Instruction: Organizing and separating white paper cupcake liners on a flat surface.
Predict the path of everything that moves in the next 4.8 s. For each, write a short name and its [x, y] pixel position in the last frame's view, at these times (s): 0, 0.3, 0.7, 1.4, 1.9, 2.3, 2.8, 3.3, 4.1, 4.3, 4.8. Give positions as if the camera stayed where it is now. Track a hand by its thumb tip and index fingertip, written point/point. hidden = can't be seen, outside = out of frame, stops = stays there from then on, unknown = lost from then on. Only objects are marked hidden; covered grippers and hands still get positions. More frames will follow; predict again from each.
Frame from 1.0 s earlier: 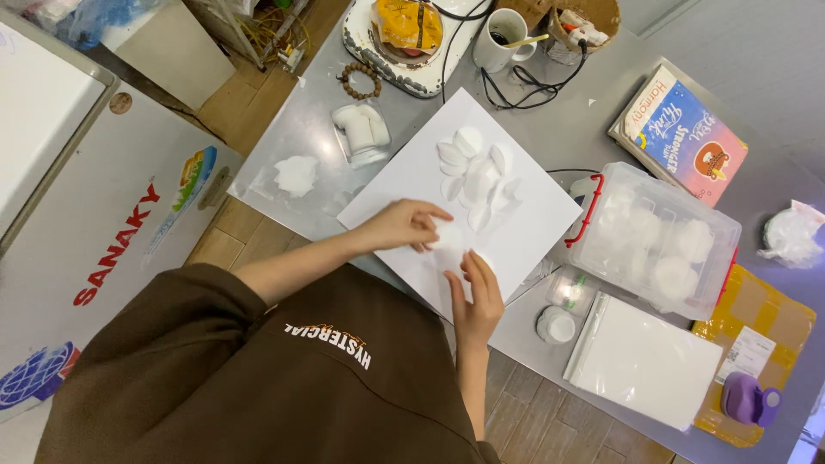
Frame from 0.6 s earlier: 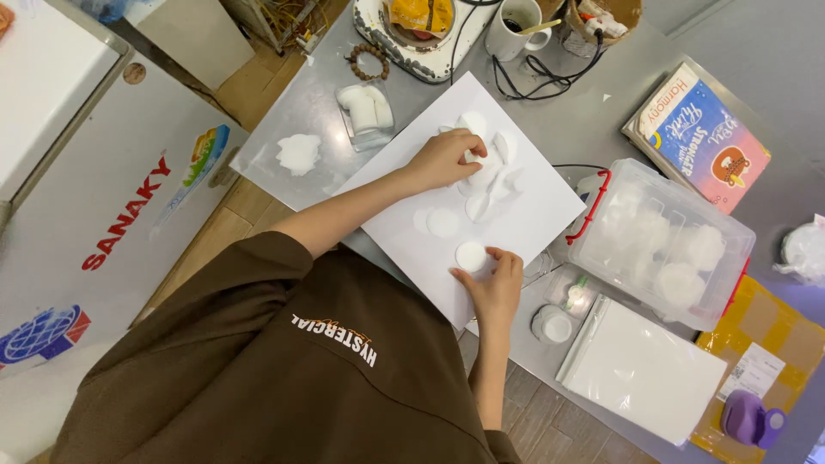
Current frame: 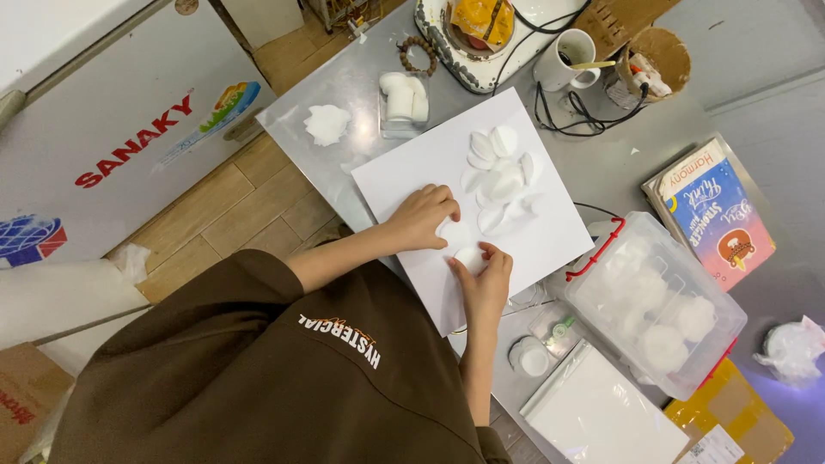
white paper cupcake liner: [452, 233] [462, 243] [482, 247] [497, 249] [499, 252] [501, 253] [500, 254] [497, 256] [495, 269] stops
left hand: [442, 241]/[451, 219] [449, 245]/[462, 229] [469, 239]/[480, 226] [496, 234]/[499, 229] [495, 244]/[506, 231] [499, 240]/[494, 234] [498, 237]/[497, 232] [496, 235]/[498, 230] [475, 269]/[522, 245] [472, 275]/[520, 244] [476, 267]/[509, 262]
right hand: [448, 261]/[482, 248] [453, 260]/[480, 248] [485, 261]/[489, 252] [509, 270]/[504, 265] [512, 269]/[505, 267] [517, 273]/[510, 269] [514, 273]/[508, 268] [504, 269]/[503, 261] [496, 285]/[521, 265] [494, 285]/[524, 265] [497, 289]/[523, 272]

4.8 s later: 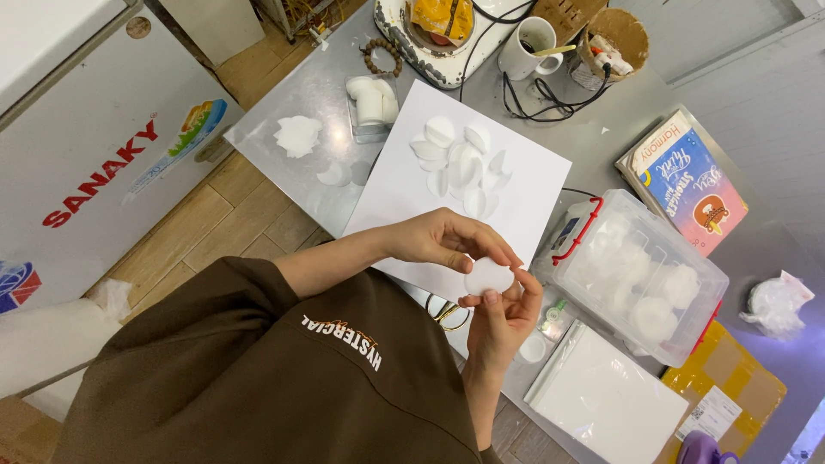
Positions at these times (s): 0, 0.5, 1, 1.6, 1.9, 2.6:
white paper cupcake liner: [489, 276] [486, 278] [486, 273] [489, 266] [498, 248] [498, 270]
left hand: [469, 274]/[500, 265] [472, 273]/[499, 264] [474, 272]/[505, 259] [482, 251]/[510, 241] [483, 247]/[504, 229] [494, 268]/[498, 253]
right hand: [491, 290]/[514, 269] [490, 293]/[512, 272] [485, 291]/[511, 273] [496, 279]/[513, 265] [508, 274]/[521, 259] [505, 278]/[504, 266]

